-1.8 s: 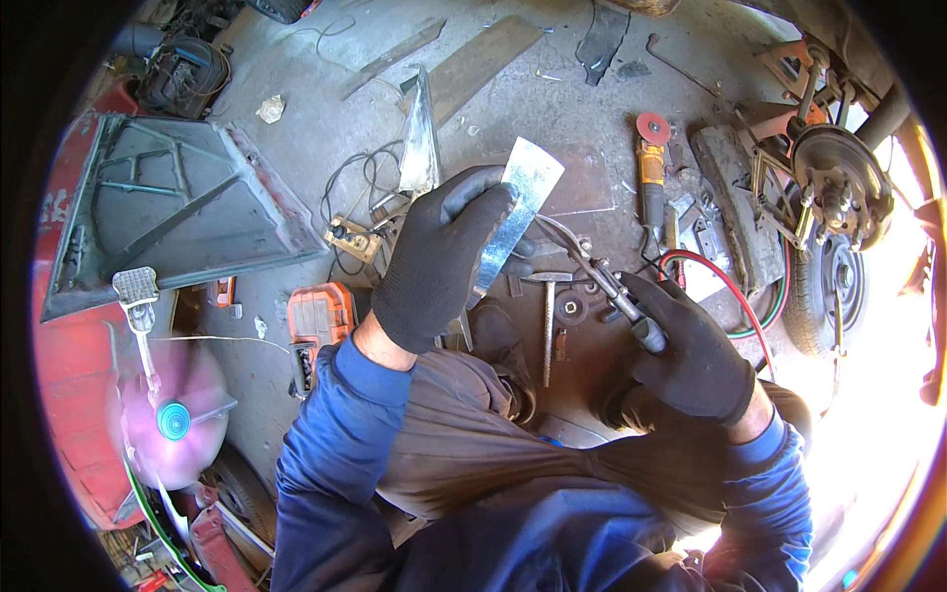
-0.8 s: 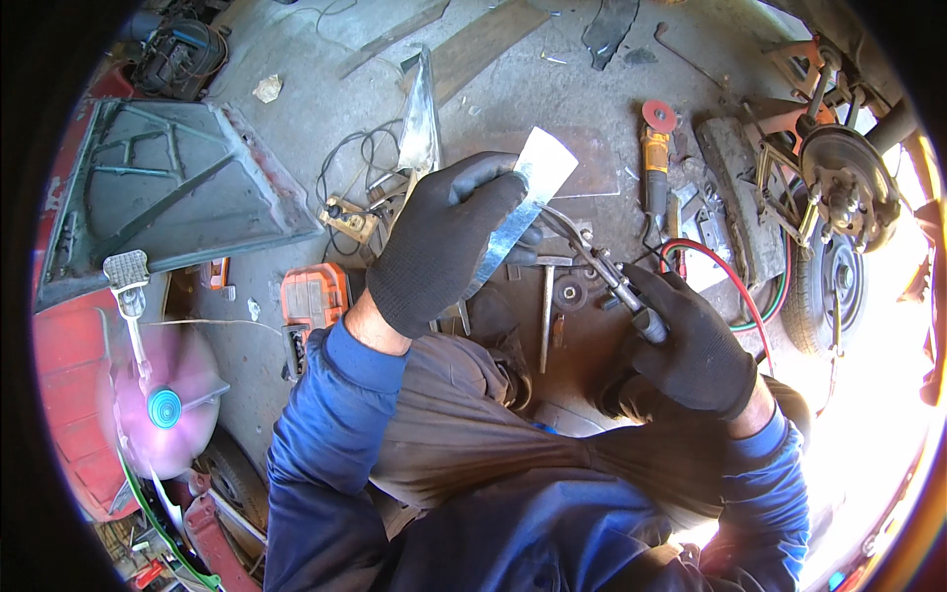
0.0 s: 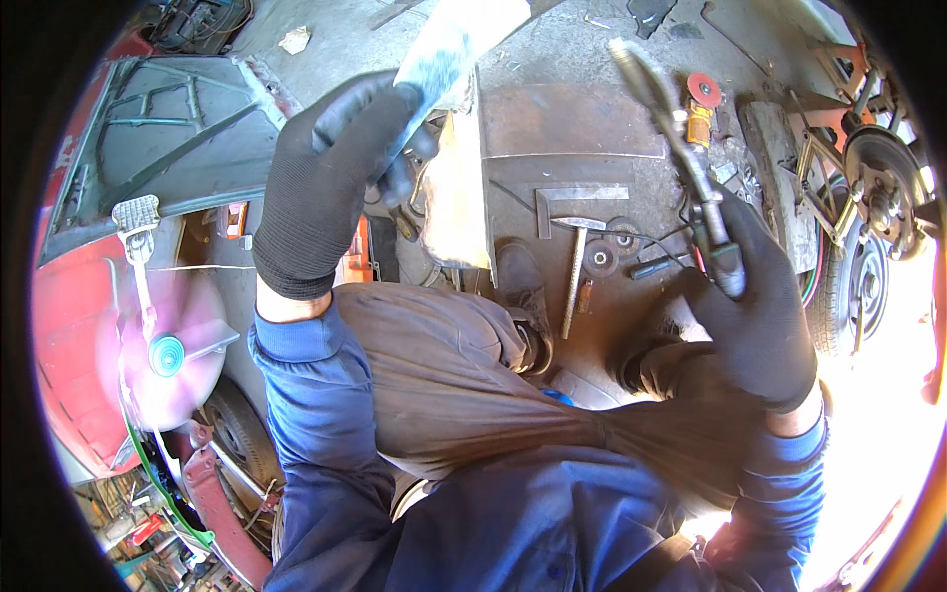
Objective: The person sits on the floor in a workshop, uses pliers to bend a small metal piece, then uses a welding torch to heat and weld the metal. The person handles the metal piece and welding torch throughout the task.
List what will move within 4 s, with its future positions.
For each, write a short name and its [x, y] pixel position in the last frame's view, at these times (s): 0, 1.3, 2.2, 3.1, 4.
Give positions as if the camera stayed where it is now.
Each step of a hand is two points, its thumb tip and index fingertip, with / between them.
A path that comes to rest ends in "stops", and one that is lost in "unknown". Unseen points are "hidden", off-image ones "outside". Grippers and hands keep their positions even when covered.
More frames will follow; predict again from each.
small tapered sheet metal strip: [438, 62] [603, 273] [633, 295] [630, 168] [632, 147]
tin snips with teal handles: [685, 163] [672, 234] [761, 244] [761, 201] [694, 213]
left hand: [417, 100]/[431, 99] [550, 270]/[552, 251] [538, 277]/[544, 311] [525, 186]/[515, 146] [620, 164]/[612, 194]
right hand: [703, 276]/[704, 194] [695, 345]/[679, 292] [749, 365]/[722, 291] [747, 304]/[718, 236] [702, 288]/[707, 219]

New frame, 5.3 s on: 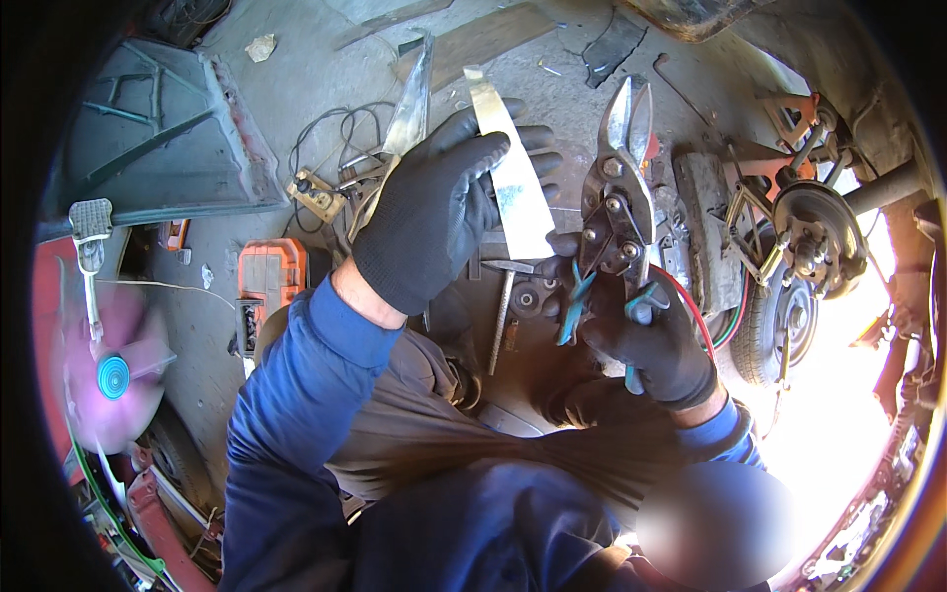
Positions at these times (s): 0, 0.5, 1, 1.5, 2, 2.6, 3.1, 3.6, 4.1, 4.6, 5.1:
small tapered sheet metal strip: [511, 170] [505, 138] [468, 123] [483, 130] [485, 130] [485, 132] [482, 137] [479, 135] [480, 143] [483, 147] [489, 153]
tin snips with teal handles: [617, 219] [617, 231] [539, 284] [542, 275] [544, 272] [543, 271] [539, 275] stops
left hand: [492, 148]/[521, 129] [478, 140]/[513, 127] [448, 113]/[469, 103] [459, 116]/[476, 108] [465, 119]/[479, 103] [466, 117]/[479, 106] [468, 120]/[484, 106] [466, 121]/[484, 107] [463, 124]/[490, 117] [469, 132]/[491, 127] [480, 140]/[495, 141]
right hand: [596, 335]/[570, 251] [588, 331]/[576, 274] [556, 367]/[547, 306] [558, 360]/[551, 296] [562, 356]/[556, 295] [564, 346]/[558, 290] [563, 342]/[564, 307] [566, 345]/[567, 312] [565, 345]/[562, 306] [567, 347]/[565, 316] [564, 347]/[558, 307]

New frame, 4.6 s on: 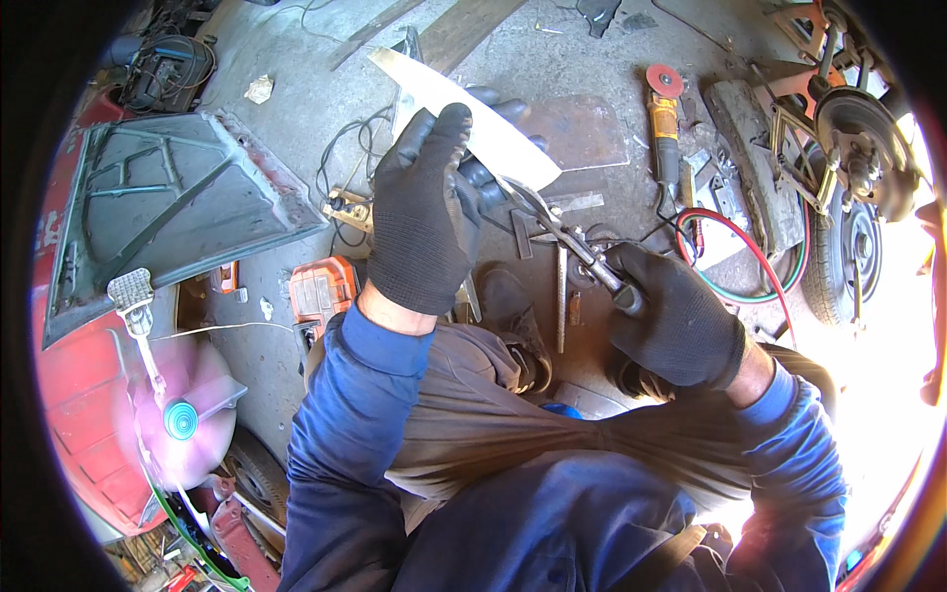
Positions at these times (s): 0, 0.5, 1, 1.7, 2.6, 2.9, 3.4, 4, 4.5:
small tapered sheet metal strip: [476, 123] [485, 127] [483, 123] [491, 119] [420, 137] [542, 170] stops
tin snips with teal handles: [577, 246] [577, 247] [573, 243] [577, 231] [589, 223] hidden hidden hidden hidden
metal-handled hammer: [561, 283] [561, 283] [561, 283] [561, 283] [561, 283] [561, 283] [584, 263] [614, 237] [630, 169]
left hand: [451, 112]/[482, 100] [466, 117]/[490, 113] [472, 127]/[493, 115] [479, 118]/[504, 110] [387, 131]/[411, 91] [550, 167]/[543, 154] [540, 185]/[531, 179] [542, 178]/[537, 180] [541, 172]/[538, 177]
right hand: [619, 318]/[613, 283] [616, 318]/[604, 275] [618, 314]/[608, 280] [611, 304]/[611, 281] [601, 295]/[598, 270] [560, 326]/[568, 317] [545, 290]/[556, 287] [606, 252]/[612, 252] [642, 212]/[650, 174]

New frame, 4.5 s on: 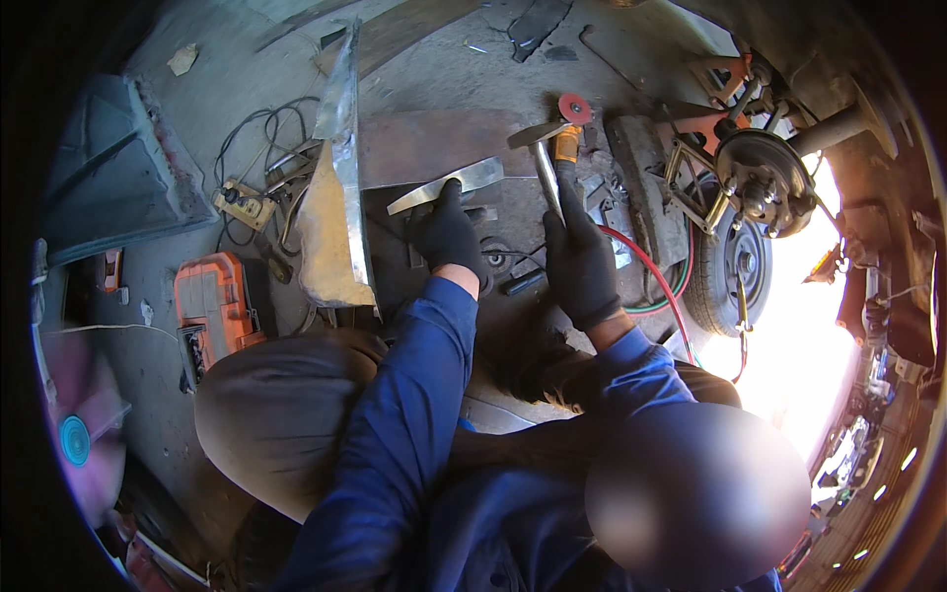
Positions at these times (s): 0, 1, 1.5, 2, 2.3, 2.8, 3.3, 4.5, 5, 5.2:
small tapered sheet metal strip: [450, 182] [449, 179] [445, 188] [521, 177] [591, 178] hidden hidden hidden [439, 136] [432, 179]
metal-handled hammer: [549, 179] [513, 187] [523, 266] hidden hidden hidden hidden hidden hidden hidden
left hand: [448, 179]/[442, 184] [452, 173]/[467, 181] [445, 184]/[457, 194] [518, 178]/[527, 202] [573, 180]/[579, 185] [492, 173]/[533, 146] [405, 161]/[434, 141] [409, 152]/[392, 143] [415, 152]/[421, 136] [417, 194]/[412, 179]
right hand: [548, 221]/[558, 188] [528, 216]/[532, 178] [502, 292]/[510, 287] [609, 203]/[590, 192] [657, 197]/[644, 170] [652, 154]/[627, 130] [513, 121]/[495, 106] [461, 147]/[432, 109] [465, 154]/[436, 126] [464, 164]/[436, 136]

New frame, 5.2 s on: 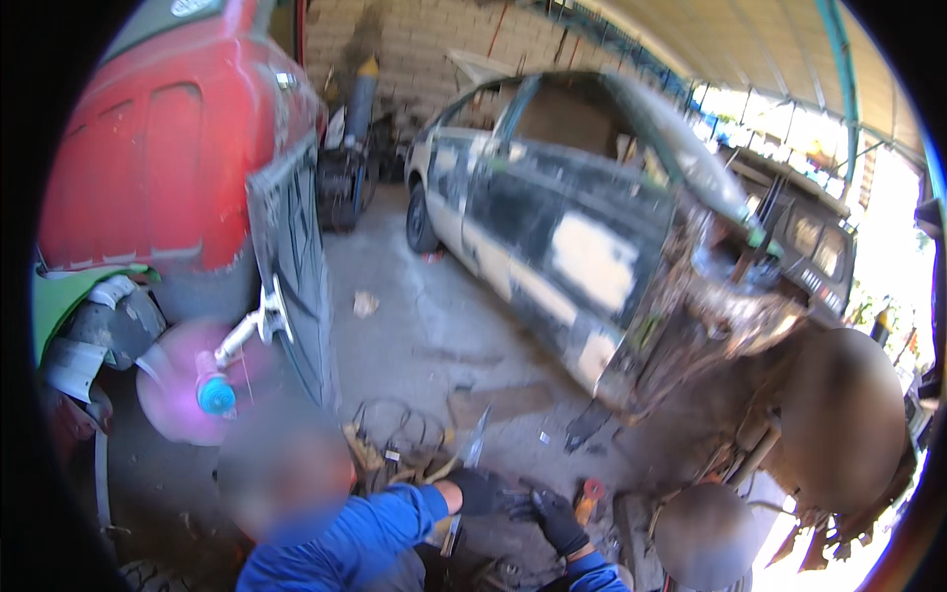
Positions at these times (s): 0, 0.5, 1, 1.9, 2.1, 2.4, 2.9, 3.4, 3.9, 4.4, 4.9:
small tapered sheet metal strip: [511, 499] [525, 465] [544, 441] [512, 448] [505, 449] [498, 450] [436, 382] [437, 460] [435, 479] [442, 486] [446, 483]
left hand: [502, 501]/[499, 496] [513, 467]/[514, 449] [539, 443]/[536, 430] [484, 538]/[466, 541] [503, 492]/[490, 495] [500, 463]/[493, 453] [449, 427]/[450, 419] [447, 454]/[442, 456] [441, 488]/[441, 486] stops
right hand: [531, 495]/[521, 480] [546, 512]/[543, 507] [524, 530]/[521, 528] [535, 541]/[532, 541] [495, 575]/[497, 563] [521, 527]/[528, 522] [550, 489]/[557, 472] [539, 498]/[544, 476] [525, 554]/[521, 537] [506, 568]/[501, 544] [506, 565]/[505, 552]

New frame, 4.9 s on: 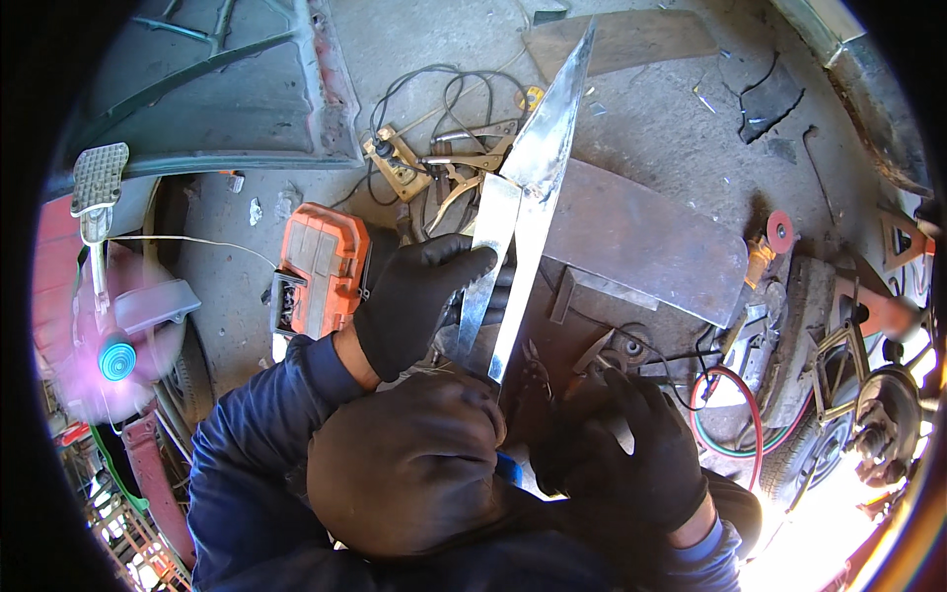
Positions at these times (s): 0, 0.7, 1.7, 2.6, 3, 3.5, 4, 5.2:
small tapered sheet metal strip: [490, 252] [491, 250] [491, 249] [491, 248] [490, 248] [490, 246] [471, 336] hidden
left hand: [478, 279]/[495, 261] [477, 283]/[498, 258] [472, 284]/[494, 259] [472, 284]/[495, 257] [469, 284]/[495, 257] [472, 280]/[498, 257] [469, 286]/[474, 282] [261, 221]/[304, 193]
right hand: [588, 460]/[593, 431] [595, 435]/[615, 376] [589, 444]/[596, 405] [587, 449]/[596, 424] [587, 446]/[597, 421] [587, 459]/[592, 436] [621, 528]/[650, 484] [789, 488]/[784, 498]

